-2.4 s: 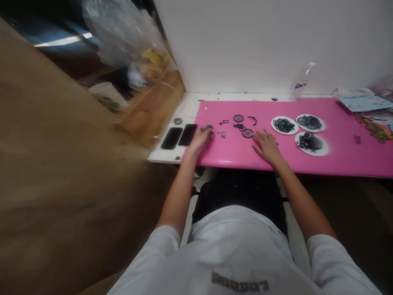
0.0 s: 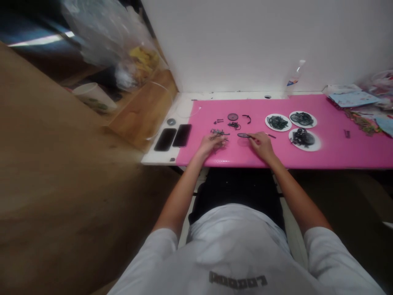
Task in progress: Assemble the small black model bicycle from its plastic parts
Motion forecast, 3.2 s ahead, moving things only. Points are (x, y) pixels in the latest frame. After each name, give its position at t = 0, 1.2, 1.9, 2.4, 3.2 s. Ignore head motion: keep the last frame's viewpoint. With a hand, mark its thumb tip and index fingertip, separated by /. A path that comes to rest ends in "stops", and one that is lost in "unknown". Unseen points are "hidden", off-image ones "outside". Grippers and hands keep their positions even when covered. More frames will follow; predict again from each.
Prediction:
black spoked model wheel: (244, 135) (235, 144) (234, 142) (235, 142) (236, 146)
left hand: (225, 137)/(225, 136) (229, 145)/(228, 143) (229, 145)/(227, 143) (229, 145)/(227, 143) (230, 148)/(228, 147)
right hand: (249, 138)/(245, 135) (240, 144)/(240, 141) (239, 146)/(241, 143) (237, 148)/(240, 142) (235, 149)/(234, 147)

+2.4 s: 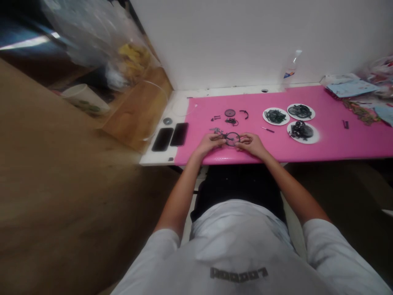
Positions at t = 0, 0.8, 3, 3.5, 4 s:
right hand: (235, 145)/(238, 138) (233, 145)/(232, 143) stops

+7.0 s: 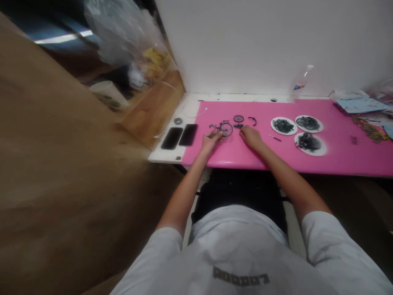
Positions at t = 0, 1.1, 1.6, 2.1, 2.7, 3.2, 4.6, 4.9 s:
black model bicycle frame: (217, 129) (219, 130) (220, 130) (219, 130) (220, 131) (223, 133) (231, 138) (231, 138)
black spoked model wheel: (226, 129) (227, 130) (228, 131) (228, 131) (229, 132) (231, 134) (241, 139) (241, 139)
left hand: (225, 131)/(222, 133) (225, 132)/(223, 133) (226, 132)/(223, 133) (226, 132)/(224, 134) (226, 134)/(224, 134) (229, 136)/(225, 136) (239, 140)/(234, 141) (238, 140)/(236, 141)
right hand: (241, 133)/(240, 132) (239, 133)/(238, 133) (238, 132)/(237, 134) (241, 128)/(241, 129) (244, 140)/(246, 145) (246, 148)/(250, 151) (244, 145)/(243, 150) (244, 145)/(242, 150)

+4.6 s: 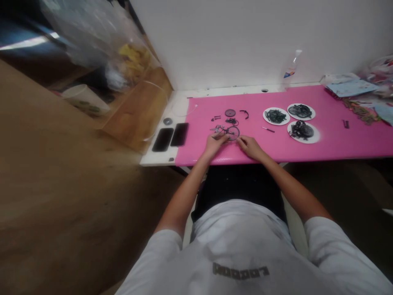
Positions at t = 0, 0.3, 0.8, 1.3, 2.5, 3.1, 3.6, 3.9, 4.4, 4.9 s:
left hand: (230, 134)/(226, 136) (230, 135)/(228, 136) (231, 136)/(228, 137) (233, 141)/(230, 137) stops
right hand: (236, 139)/(236, 144) (236, 139)/(236, 144) (236, 139)/(237, 145) (237, 138)/(237, 142) (236, 139)/(241, 129) (239, 137)/(242, 130) (240, 135)/(242, 131) (240, 135)/(242, 132) (238, 138)/(239, 135) (235, 139)/(237, 137)

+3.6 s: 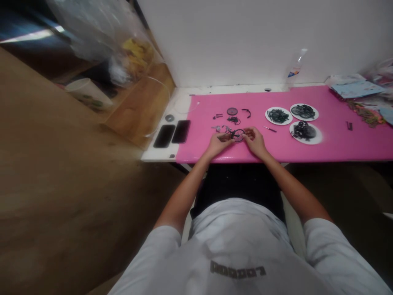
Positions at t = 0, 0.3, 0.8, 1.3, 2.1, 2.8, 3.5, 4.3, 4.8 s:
right hand: (242, 134)/(244, 130) (241, 134)/(244, 131) (239, 137)/(241, 134) (236, 138)/(239, 136) (238, 137)/(240, 136) (236, 137)/(239, 137) (238, 138)/(239, 137) (238, 138)/(239, 138) (237, 139)/(241, 130)

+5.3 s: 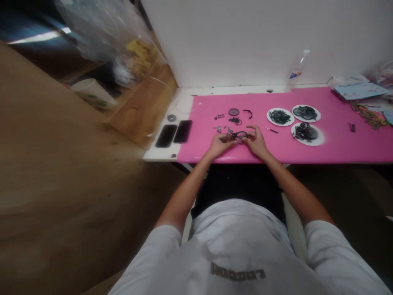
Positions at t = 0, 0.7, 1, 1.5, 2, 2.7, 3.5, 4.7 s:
black model bicycle frame: (230, 136) (230, 136) (223, 129) (208, 126) (208, 126) (209, 126) (210, 126) (216, 126)
black spoked model wheel: (241, 137) (241, 138) (233, 128) (216, 122) (216, 122) (217, 122) (218, 122) (224, 124)
left hand: (238, 142)/(234, 140) (237, 142)/(233, 141) (231, 134)/(227, 132) (217, 125)/(213, 126) (217, 126)/(214, 126) (218, 126)/(215, 126) (219, 126)/(216, 126) (227, 128)/(223, 128)
right hand: (242, 138)/(245, 128) (241, 139)/(242, 133) (242, 137)/(244, 130) (241, 137)/(239, 133) (227, 126)/(227, 121) (231, 127)/(229, 121) (233, 125)/(231, 125) (236, 119)/(234, 119)

